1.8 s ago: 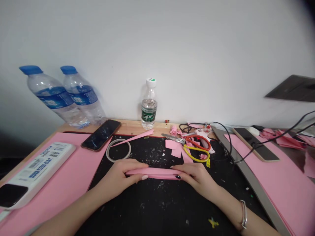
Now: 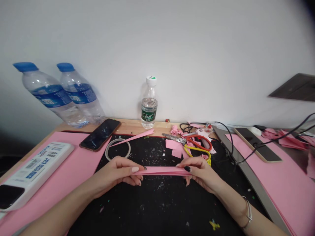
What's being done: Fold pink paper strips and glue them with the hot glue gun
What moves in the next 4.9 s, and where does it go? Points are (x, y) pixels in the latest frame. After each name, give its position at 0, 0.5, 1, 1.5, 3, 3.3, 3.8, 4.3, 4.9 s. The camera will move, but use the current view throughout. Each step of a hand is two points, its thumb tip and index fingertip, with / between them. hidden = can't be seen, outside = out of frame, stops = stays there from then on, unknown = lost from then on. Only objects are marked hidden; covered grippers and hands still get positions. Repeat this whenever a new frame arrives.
creased pink paper sheet: (161, 170) (159, 172) (159, 173) (160, 177) (159, 173) (160, 174) (163, 177) (168, 154) (189, 159)
left hand: (140, 169)/(143, 171) (142, 173)/(147, 173) (144, 181)/(152, 172) (143, 180)/(151, 179) (146, 176)/(150, 175) (143, 173)/(147, 176) (154, 173)/(157, 177) (148, 152)/(153, 156) (165, 163)/(160, 171)
right hand: (186, 168)/(180, 166) (182, 168)/(174, 168) (179, 168)/(174, 165) (177, 175)/(174, 176) (176, 173)/(169, 168) (176, 176)/(168, 173) (171, 177)/(168, 179) (184, 148)/(187, 148) (181, 152)/(184, 167)

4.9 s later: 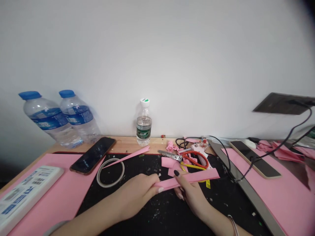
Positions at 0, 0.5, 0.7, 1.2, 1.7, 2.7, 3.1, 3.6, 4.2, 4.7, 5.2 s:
creased pink paper sheet: (185, 179) (196, 190) (199, 187) (210, 195) (205, 200) (222, 209) (214, 211) (216, 212) (203, 220) (214, 216) (215, 219)
tapered pink paper cone: (130, 156) (130, 156) (143, 150) (139, 161) (144, 171) (146, 184) (146, 183) (144, 185) (146, 185) stops
left hand: (160, 186)/(155, 195) (161, 180)/(159, 193) (145, 155)/(149, 147) (147, 161)/(150, 156) (152, 174)/(151, 169) (161, 194)/(161, 186) (162, 194)/(165, 183) (161, 192)/(160, 192) (169, 202)/(164, 190) (170, 194)/(166, 183) (167, 192)/(163, 184)
right hand: (177, 171)/(181, 189) (169, 181)/(180, 199) (172, 175)/(176, 197) (182, 169)/(181, 190) (180, 175)/(180, 196) (174, 184)/(184, 203) (174, 184)/(181, 204) (167, 192)/(173, 206) (170, 191)/(178, 207) (176, 185)/(182, 203) (174, 186)/(181, 204)

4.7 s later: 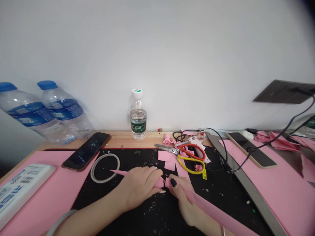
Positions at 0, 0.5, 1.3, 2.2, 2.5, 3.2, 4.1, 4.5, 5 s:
creased pink paper sheet: (209, 208) (210, 211) (197, 219) (198, 218) (199, 217) (200, 218) (196, 220) (201, 214) (185, 215)
tapered pink paper cone: (140, 178) (141, 177) (137, 169) (137, 174) (137, 173) (137, 174) (140, 174) stops
left hand: (165, 188)/(161, 176) (162, 186)/(159, 178) (154, 174)/(153, 170) (156, 180)/(155, 173) (155, 180)/(155, 173) (155, 182)/(155, 174) (156, 181)/(149, 175) (153, 179)/(152, 167) (154, 184)/(151, 175)
right hand: (171, 178)/(178, 196) (170, 180)/(176, 197) (171, 189)/(158, 178) unknown

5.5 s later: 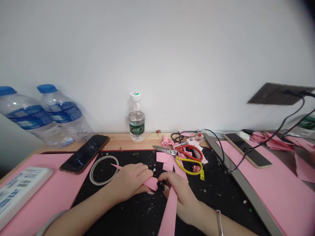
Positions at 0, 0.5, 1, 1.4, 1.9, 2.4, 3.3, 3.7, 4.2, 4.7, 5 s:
creased pink paper sheet: (169, 216) (164, 217) (165, 218) (169, 218) (174, 216) (230, 180) (215, 179) (214, 180) (215, 184) (210, 171) (210, 180)
tapered pink paper cone: (139, 177) (142, 182) (142, 180) (142, 180) (142, 178) (139, 172) (136, 170) (138, 173) (140, 178) (140, 179) (138, 176)
left hand: (155, 191)/(151, 178) (156, 194)/(149, 186) (158, 193)/(149, 185) (158, 192)/(149, 184) (155, 191)/(148, 180) (151, 179)/(151, 171) (148, 173)/(148, 168) (150, 179)/(149, 173) (154, 184)/(154, 175) (155, 185)/(155, 176) (153, 182)/(153, 174)
right hand: (164, 187)/(158, 184) (157, 194)/(155, 189) (159, 192)/(155, 186) (164, 191)/(156, 184) (163, 186)/(156, 182) (179, 168)/(169, 177) (165, 175)/(163, 178) (171, 170)/(165, 176) (168, 172)/(171, 175) (166, 175)/(168, 177) (169, 175)/(167, 177)

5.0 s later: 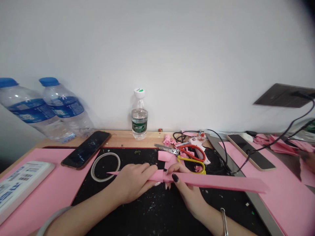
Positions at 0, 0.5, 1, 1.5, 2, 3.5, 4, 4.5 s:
creased pink paper sheet: (214, 181) (208, 179) (205, 180) (204, 177) (209, 186) (195, 168) (185, 160) (160, 179)
tapered pink paper cone: (140, 174) (138, 169) (138, 173) (138, 174) (138, 174) (129, 161) stops
left hand: (155, 181)/(155, 172) (153, 173)/(153, 164) (156, 178)/(155, 169) (156, 179)/(156, 168) (158, 180)/(154, 171) (158, 184)/(167, 171) (153, 183)/(165, 169) (132, 183)/(125, 198)
right hand: (172, 174)/(169, 176) (171, 168)/(170, 175) (167, 172)/(171, 183) (168, 171)/(170, 182) (169, 175)/(172, 186) (164, 177)/(165, 185) (161, 180)/(165, 193) (181, 169)/(183, 152)

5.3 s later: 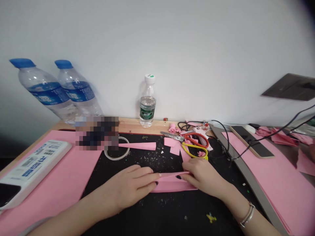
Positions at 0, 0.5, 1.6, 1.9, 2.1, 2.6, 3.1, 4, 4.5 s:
creased pink paper sheet: (165, 182) (163, 181) (158, 172) (158, 171) (158, 169) (162, 195) (164, 189) (165, 193) (165, 192)
left hand: (150, 187)/(159, 186) (146, 195)/(169, 191) (148, 199)/(168, 191) (148, 199)/(169, 192) (147, 197)/(168, 194) (150, 214)/(169, 195) (151, 216)/(171, 196) (152, 209)/(169, 182) (154, 209)/(169, 183)
right hand: (180, 173)/(188, 177) (177, 167)/(172, 161) (167, 158)/(163, 155) (168, 156)/(163, 153) (171, 152)/(161, 149) unknown

